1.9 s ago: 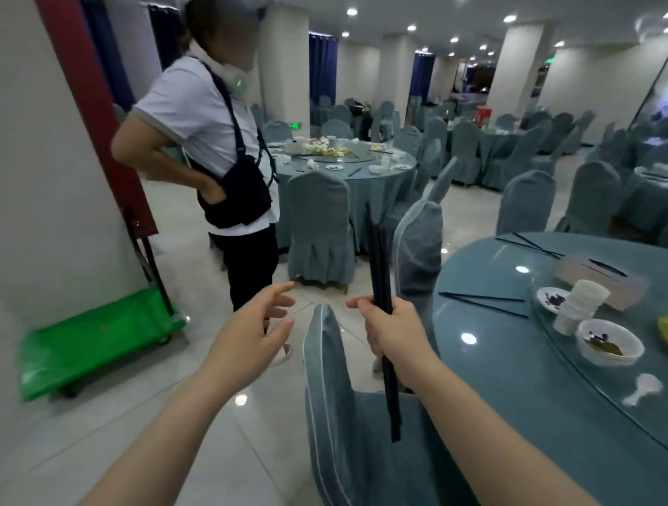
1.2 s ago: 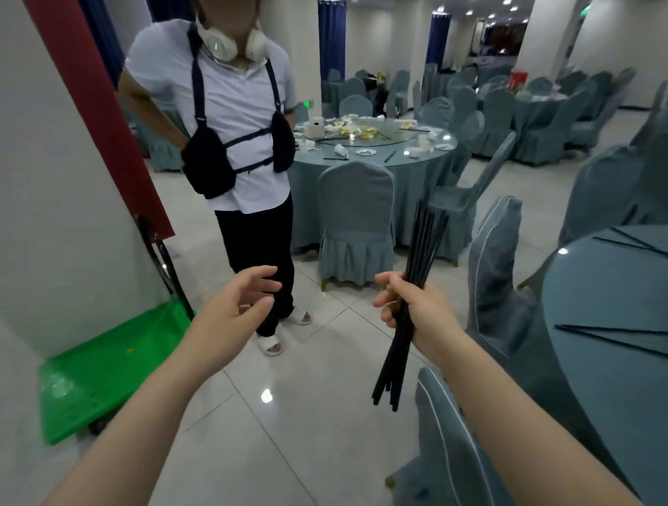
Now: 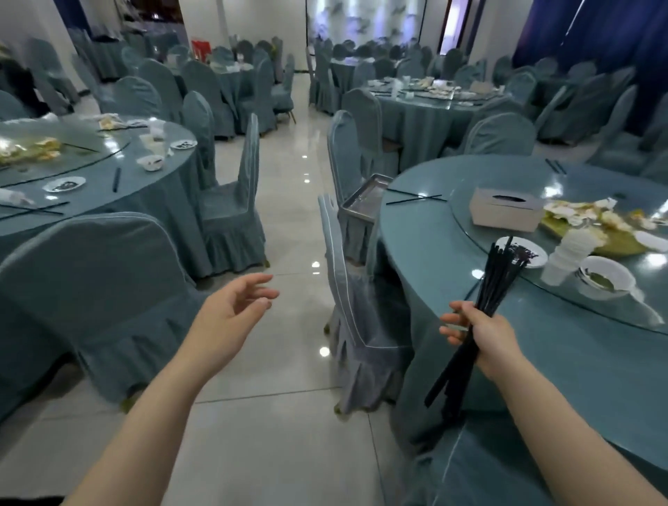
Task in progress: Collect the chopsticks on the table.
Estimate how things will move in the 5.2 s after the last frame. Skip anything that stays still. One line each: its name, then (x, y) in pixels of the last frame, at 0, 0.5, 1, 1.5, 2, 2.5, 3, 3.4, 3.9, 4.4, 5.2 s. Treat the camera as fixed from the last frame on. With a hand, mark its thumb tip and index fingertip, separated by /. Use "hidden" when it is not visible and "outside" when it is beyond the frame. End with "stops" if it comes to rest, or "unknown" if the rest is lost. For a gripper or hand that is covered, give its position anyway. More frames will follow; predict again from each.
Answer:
bundle of black chopsticks: (477, 323) (454, 292) (492, 297) (481, 291) (477, 287) (418, 222) (366, 165) (397, 179) (416, 196) (420, 198) (412, 202)
left hand: (265, 299)/(273, 275) (325, 208)/(335, 194) (399, 218)/(409, 209) (414, 231)/(418, 223) (419, 226)/(422, 222) (366, 167)/(374, 158) (299, 105)/(305, 97) (333, 112)/(337, 108) (391, 151)/(398, 149) (414, 191)/(417, 189) (404, 191)/(401, 188)
right hand: (464, 302)/(450, 307) (440, 280)/(435, 286) (482, 296)/(481, 302) (470, 287)/(481, 294) (466, 283)/(472, 287) (414, 219)/(416, 221) (363, 162)/(361, 164) (397, 174)/(395, 177) (417, 191)/(414, 194) (423, 195)/(420, 197) (419, 198)/(416, 199)

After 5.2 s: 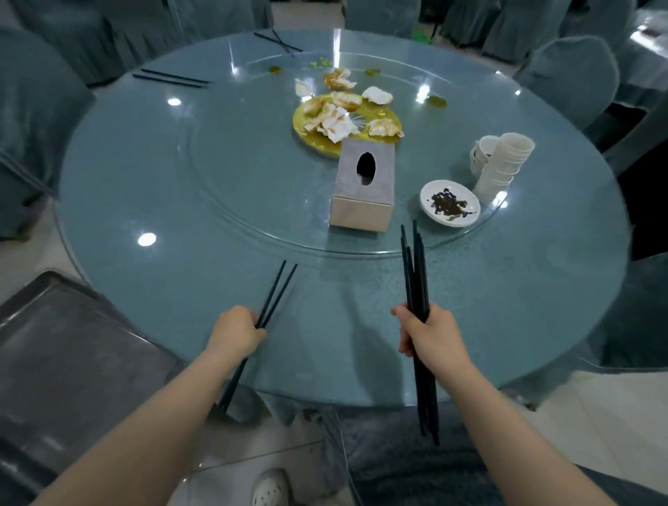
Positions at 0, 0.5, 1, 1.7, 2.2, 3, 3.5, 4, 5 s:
bundle of black chopsticks: (421, 329) (318, 322) (24, 403) outside outside outside outside outside outside
pair of black chopsticks: (258, 332) (258, 360) outside outside hidden hidden hidden hidden hidden
left hand: (258, 332)/(253, 337) (262, 363)/(263, 359) outside outside outside outside outside outside outside
right hand: (400, 310)/(397, 317) (292, 302)/(281, 311) outside outside unknown

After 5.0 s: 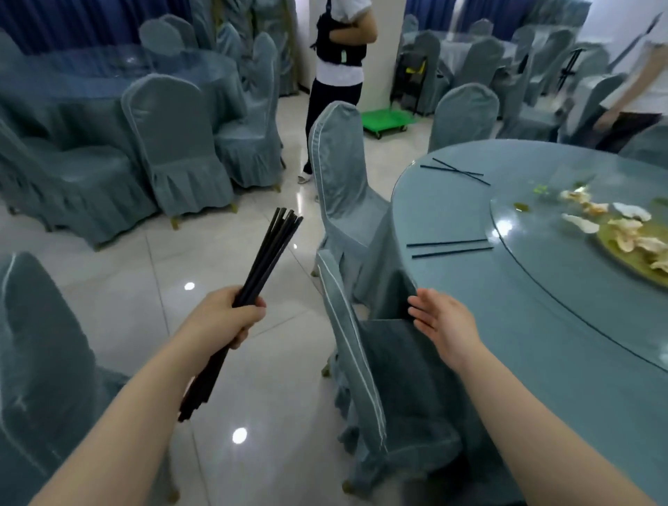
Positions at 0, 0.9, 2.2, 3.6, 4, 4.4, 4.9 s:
bundle of black chopsticks: (242, 308) (268, 169) (355, 136) (407, 134) (406, 131) (411, 121) (399, 121)
pair of black chopsticks: (450, 247) (450, 247) (411, 174) hidden (465, 184) hidden hidden
pair of black chopsticks: (456, 171) (456, 171) (456, 171) (455, 169) (450, 172) (461, 137) (422, 124)
left hand: (260, 313)/(260, 310) (279, 167)/(281, 164) (366, 136)/(365, 135) (415, 135)/(415, 134) (414, 131)/(415, 131) (419, 121)/(420, 119) (410, 123)/(407, 117)
right hand: (425, 293)/(415, 294) (417, 242)/(417, 259) (397, 172)/(399, 178) (450, 168)/(453, 167) (445, 167)/(447, 170) (458, 137)/(460, 137) (421, 124)/(420, 116)

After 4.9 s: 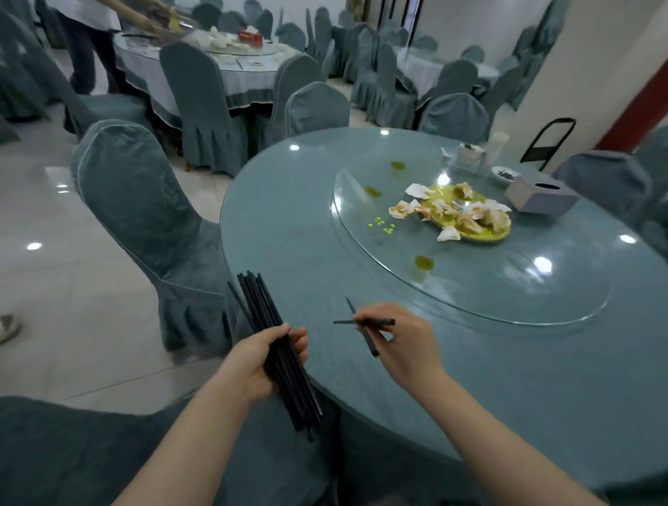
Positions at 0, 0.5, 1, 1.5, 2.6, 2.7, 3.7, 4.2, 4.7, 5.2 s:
bundle of black chopsticks: (280, 353) (353, 362) (395, 300) (428, 294) outside outside outside outside (655, 396) (625, 374)
pair of black chopsticks: (365, 324) (377, 355) hidden hidden hidden hidden hidden hidden hidden hidden
round glass turntable: (464, 224) (464, 224) (464, 224) (464, 224) (464, 224) (464, 224) (464, 224) (464, 224) (478, 227) (485, 230)
left hand: (291, 328)/(308, 336) (366, 340)/(377, 355) (403, 287)/(408, 289) (444, 286)/(450, 288) outside outside outside outside (639, 378)/(643, 372) (609, 357)/(613, 353)
right hand: (364, 326)/(358, 319) (380, 360)/(370, 359) (449, 315)/(431, 299) (521, 317)/(488, 312) outside outside outside outside (611, 308)/(593, 286) (602, 319)/(578, 295)

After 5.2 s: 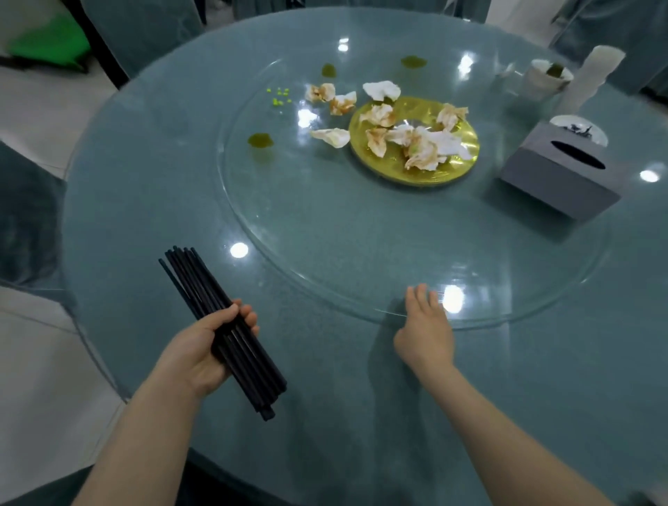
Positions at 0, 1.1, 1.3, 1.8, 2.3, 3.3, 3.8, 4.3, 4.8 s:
bundle of black chopsticks: (225, 331) (213, 343) (215, 343) (235, 348) (260, 347) (334, 285) (357, 273) (377, 255) (389, 253)
left hand: (240, 309)/(245, 307) (233, 324)/(237, 318) (236, 325)/(240, 319) (257, 334)/(260, 326) (284, 335)/(287, 327) (357, 281)/(361, 273) (365, 279)/(365, 277) (385, 258)/(373, 239) (409, 274)/(393, 230)
right hand: (409, 327)/(413, 285) (438, 343)/(432, 315) (451, 354)/(443, 319) (422, 368)/(418, 335) (479, 361)/(493, 331) (454, 292)/(518, 283) (432, 289)/(499, 286) (440, 290)/(505, 283) (455, 290)/(515, 280)

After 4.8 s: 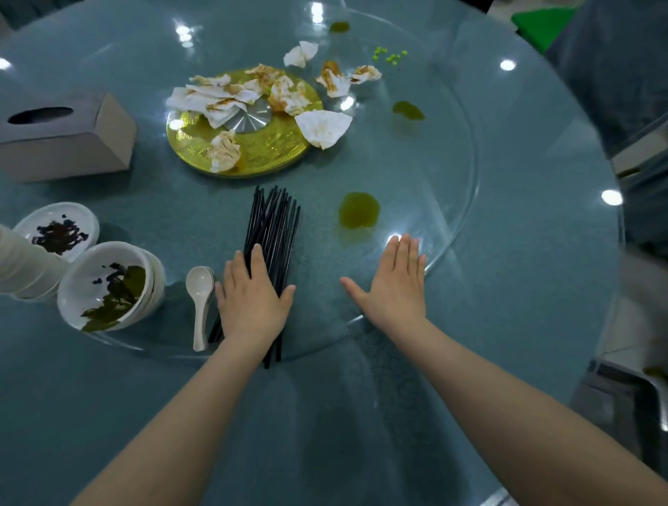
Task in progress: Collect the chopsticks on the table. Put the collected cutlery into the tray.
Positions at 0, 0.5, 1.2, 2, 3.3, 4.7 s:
rectangular metal tray: (621, 417) (621, 417) (621, 417) (621, 417) outside outside
left hand: (289, 281)/(249, 241) (301, 339)/(287, 289) outside outside outside outside
right hand: (342, 276)/(399, 235) (394, 309)/(405, 279) outside outside outside unknown

